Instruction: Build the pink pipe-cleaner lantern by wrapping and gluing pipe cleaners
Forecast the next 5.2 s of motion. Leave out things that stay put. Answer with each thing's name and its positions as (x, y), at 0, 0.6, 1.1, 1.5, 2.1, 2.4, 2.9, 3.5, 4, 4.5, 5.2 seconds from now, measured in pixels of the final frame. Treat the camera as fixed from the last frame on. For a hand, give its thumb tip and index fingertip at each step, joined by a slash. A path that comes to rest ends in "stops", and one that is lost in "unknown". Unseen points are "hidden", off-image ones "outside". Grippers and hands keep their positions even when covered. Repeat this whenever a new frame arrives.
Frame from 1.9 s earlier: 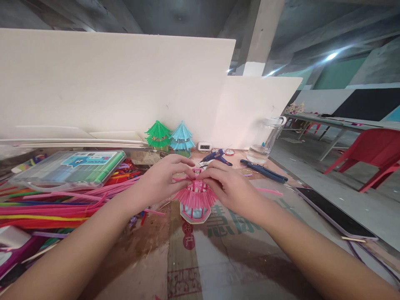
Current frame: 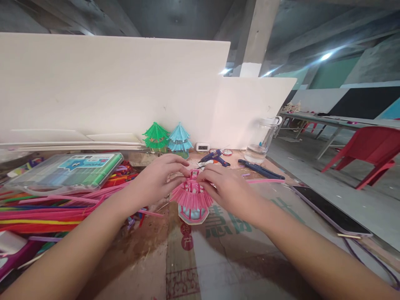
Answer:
left hand: (188, 177)/(191, 179) (189, 177)/(191, 181) (189, 178)/(191, 181) (193, 179)/(191, 182) (193, 180)/(192, 182) (189, 177)/(192, 180) (189, 179)/(192, 180) (190, 179)/(199, 174) (189, 178)/(192, 179) stops
right hand: (200, 181)/(198, 186) (204, 180)/(197, 184) (205, 180)/(196, 184) (203, 180)/(198, 184) (200, 183)/(198, 187) (202, 183)/(198, 186) (205, 180)/(201, 183) (206, 176)/(203, 180) (204, 178)/(196, 183) stops

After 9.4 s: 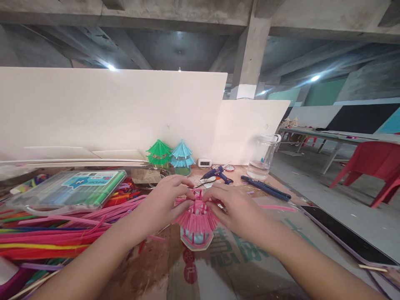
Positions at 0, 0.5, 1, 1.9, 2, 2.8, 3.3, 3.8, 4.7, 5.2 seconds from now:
long pink pipe cleaner: (277, 208) (277, 208) (277, 208) (277, 208) (277, 208) (277, 208) (277, 208) (277, 208) (193, 152) (206, 155)
left hand: (190, 199)/(194, 202) (190, 198)/(194, 201) (190, 197)/(196, 200) (191, 198)/(195, 202) (192, 199)/(195, 201) (193, 199)/(195, 202) (194, 198)/(206, 193) (206, 210)/(220, 190) (173, 167)/(171, 173) (176, 171)/(175, 176)
right hand: (208, 201)/(202, 206) (207, 202)/(202, 207) (208, 202)/(205, 207) (206, 202)/(202, 207) (206, 202)/(202, 207) (208, 203)/(205, 208) (209, 198)/(205, 203) (217, 188)/(212, 196) (245, 193)/(237, 191) (239, 219)/(223, 198)

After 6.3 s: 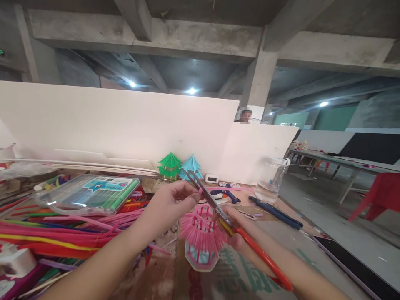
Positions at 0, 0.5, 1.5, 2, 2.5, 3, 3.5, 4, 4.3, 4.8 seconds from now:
scissors with red and yellow handles: (234, 227) (239, 226) (246, 238) stops
blue hot glue gun: (225, 194) (225, 194) (225, 194) (225, 194) (229, 190) (250, 185) (251, 206) (248, 207) (247, 207) (245, 207)
short pink pipe cleaner piece: hidden (202, 193) (199, 190) (196, 190) (202, 197) (201, 199) (203, 205) stops
left hand: (200, 195)/(198, 201) (203, 197)/(203, 201) (202, 192)/(198, 195) (199, 189)/(194, 196) (203, 194)/(196, 202) (203, 199)/(199, 204) (204, 206)/(200, 207) (205, 208)/(201, 211) stops
right hand: (237, 236)/(208, 220) (219, 235)/(215, 221) (234, 220)/(232, 219) (238, 198)/(239, 192) (225, 194)/(227, 191) (238, 189)/(236, 191) (240, 215)/(238, 222) (235, 215)/(222, 206) (234, 217)/(223, 209) (233, 217)/(226, 213)

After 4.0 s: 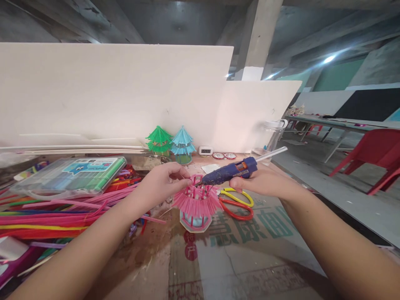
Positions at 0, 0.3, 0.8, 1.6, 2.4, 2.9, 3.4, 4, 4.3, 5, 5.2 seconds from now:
blue hot glue gun: (231, 172) (230, 173) (229, 173) (229, 173) hidden (224, 155) (224, 160) stops
short pink pipe cleaner piece: (191, 178) (191, 179) (191, 179) (191, 180) (189, 169) (187, 171) (188, 171) (194, 178) (195, 178) (194, 185) (194, 185)
left hand: (192, 180)/(189, 183) (193, 181)/(190, 184) (193, 181)/(189, 184) (193, 181)/(189, 185) (187, 172)/(188, 174) (186, 170)/(186, 174) (186, 173)/(187, 172) (194, 178)/(192, 175) (194, 180)/(194, 176) (190, 193)/(198, 179) (193, 194)/(199, 182)
right hand: (223, 184)/(210, 176) (222, 185)/(211, 179) (221, 185)/(214, 182) (221, 186)/(207, 173) (240, 152)/(232, 169) (219, 161)/(222, 164) (230, 173)/(232, 174) (198, 179)/(196, 183) (200, 180)/(196, 183) (202, 184)/(201, 189) (203, 183)/(202, 187)

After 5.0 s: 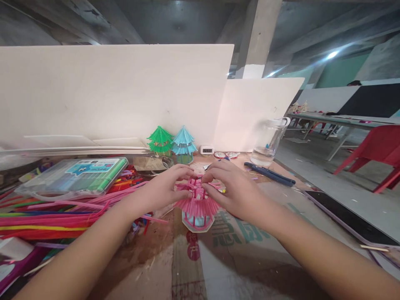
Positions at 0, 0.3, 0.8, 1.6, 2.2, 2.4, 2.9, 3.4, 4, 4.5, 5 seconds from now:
left hand: (192, 193)/(200, 179) (195, 194)/(201, 182) (196, 195)/(198, 187) (195, 195)/(197, 189) (187, 191)/(194, 183) (188, 189)/(197, 176) (197, 191)/(198, 185) (197, 189)/(203, 185) (197, 187)/(201, 186) (197, 189)/(196, 186) (188, 191)/(193, 181)
right hand: (204, 184)/(203, 189) (205, 183)/(204, 187) (204, 187)/(202, 192) (203, 188)/(203, 194) (213, 182)/(211, 184) (207, 188)/(204, 188) (205, 189)/(199, 190) (203, 191)/(198, 193) (202, 191)/(198, 194) (201, 192)/(198, 196) (197, 192)/(195, 189)

